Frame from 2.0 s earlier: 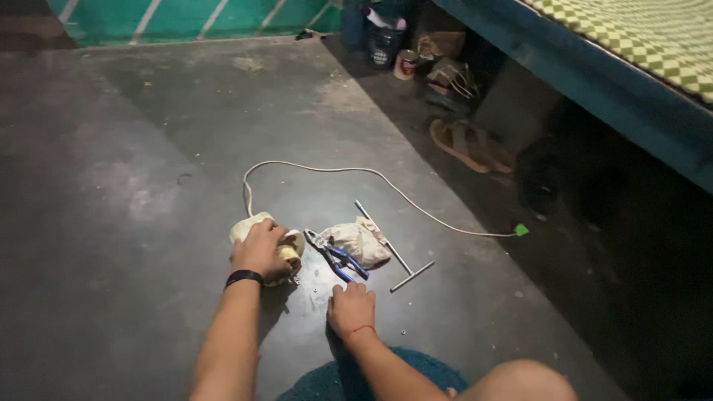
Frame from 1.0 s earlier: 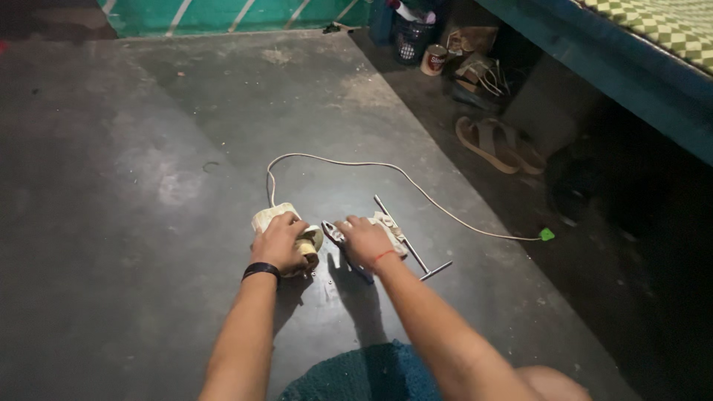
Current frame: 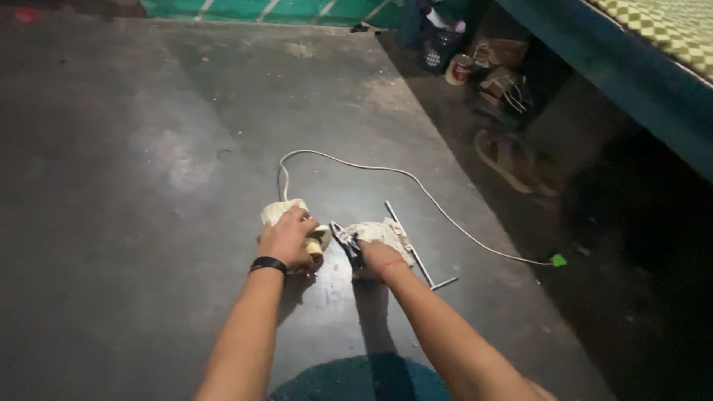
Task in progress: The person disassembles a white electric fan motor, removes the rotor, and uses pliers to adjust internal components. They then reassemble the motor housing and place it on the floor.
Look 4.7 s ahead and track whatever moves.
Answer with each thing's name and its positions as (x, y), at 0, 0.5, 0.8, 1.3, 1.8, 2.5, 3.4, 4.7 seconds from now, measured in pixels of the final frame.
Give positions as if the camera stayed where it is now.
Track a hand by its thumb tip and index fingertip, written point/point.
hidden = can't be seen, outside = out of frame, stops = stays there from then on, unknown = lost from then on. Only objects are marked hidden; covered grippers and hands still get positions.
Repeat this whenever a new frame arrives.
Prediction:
white electric fan motor: (295, 235) (297, 236) (293, 235) (295, 236) (294, 234) (314, 237) (318, 236) (325, 232)
left hand: (308, 258)/(316, 228) (309, 262)/(317, 227) (303, 261)/(315, 228) (307, 259)/(314, 225) (309, 255)/(314, 223) (340, 249)/(337, 227) (339, 261)/(340, 225) (339, 251)/(344, 224)
right hand: (358, 277)/(361, 249) (380, 280)/(371, 262) (402, 301)/(380, 287) (342, 258)/(351, 253) (320, 229)/(322, 237) (340, 232)/(346, 242) (431, 327)/(419, 316) (402, 289)/(398, 288)

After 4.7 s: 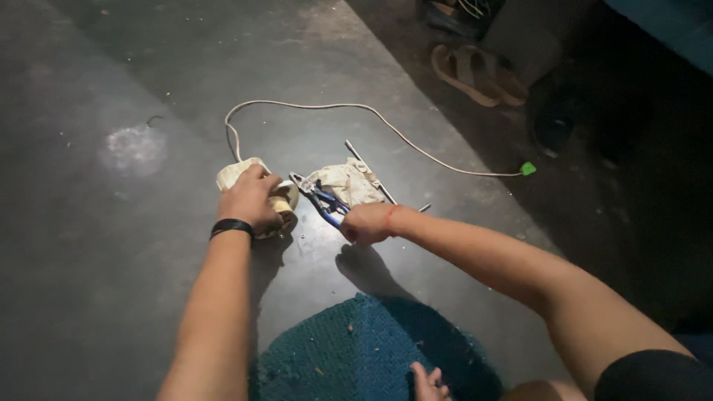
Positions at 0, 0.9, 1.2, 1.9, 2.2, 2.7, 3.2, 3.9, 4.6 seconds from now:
white electric fan motor: (258, 196) (258, 205) (251, 204) (249, 204) (253, 207) (253, 208) (255, 207) (256, 210) (257, 213)
left hand: (279, 216)/(280, 183) (279, 222)/(278, 184) (266, 222)/(268, 186) (276, 219)/(273, 186) (278, 220)/(275, 189) (278, 220)/(276, 188) (276, 221)/(277, 188) (278, 232)/(277, 192) (275, 234)/(276, 190)
right hand: (359, 243)/(355, 242) (321, 213)/(322, 210) (301, 219)/(302, 211) (283, 192)/(281, 198) (283, 200)/(288, 200) (282, 195)/(287, 195) (284, 195)/(290, 197) (285, 209)/(289, 209) (288, 239)/(284, 223)

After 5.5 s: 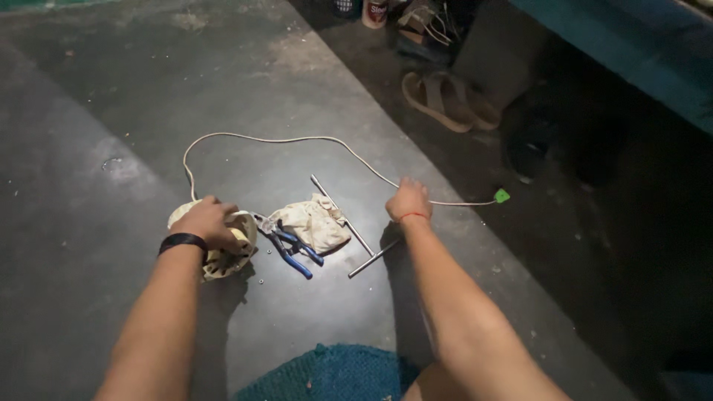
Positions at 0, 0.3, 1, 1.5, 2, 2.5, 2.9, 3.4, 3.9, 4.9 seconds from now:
white electric fan motor: (214, 236) (236, 217) (236, 208) (219, 214) (227, 219) (226, 226) (221, 220) (222, 217) (217, 211) (218, 217)
left hand: (236, 252)/(235, 209) (262, 241)/(268, 217) (273, 218)/(278, 209) (248, 224)/(258, 206) (254, 240)/(250, 203) (249, 207)/(241, 190) (204, 192)/(215, 184) (230, 232)/(214, 202) (239, 210)/(224, 187) (249, 215)/(225, 191)
right hand: (397, 198)/(403, 185) (399, 208)/(404, 185) (415, 241)/(416, 234) (407, 229)/(410, 228) (290, 247)/(292, 242) (238, 260)/(256, 248) (215, 251)/(230, 183) (252, 202)/(270, 183) (235, 207)/(246, 200) (251, 199)/(242, 198)

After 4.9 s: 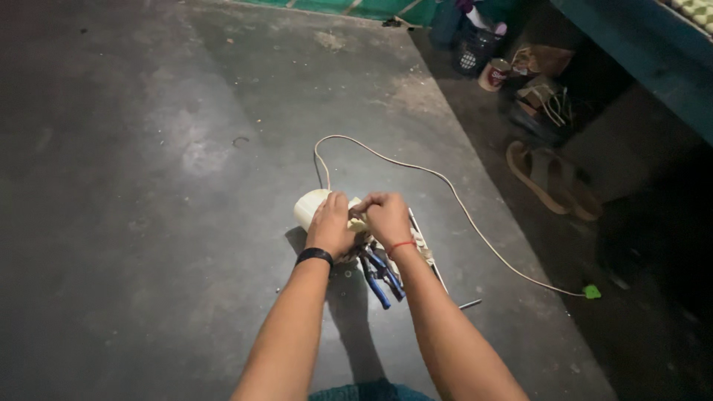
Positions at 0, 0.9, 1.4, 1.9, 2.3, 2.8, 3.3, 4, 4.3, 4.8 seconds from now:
left hand: (358, 227)/(346, 199) (358, 230)/(344, 200) (350, 224)/(345, 203) (363, 231)/(345, 199) (363, 225)/(346, 205) (350, 251)/(335, 216) (345, 222)/(340, 203) (339, 223)/(336, 203) (338, 228)/(335, 206) (342, 234)/(336, 210)
right hand: (366, 214)/(356, 210) (372, 220)/(360, 212) (363, 217)/(360, 214) (373, 226)/(368, 222) (362, 256)/(382, 230) (352, 242)/(360, 239) (355, 224)/(357, 217) (344, 217)/(347, 213) (347, 217)/(347, 212) (357, 214)/(350, 211)

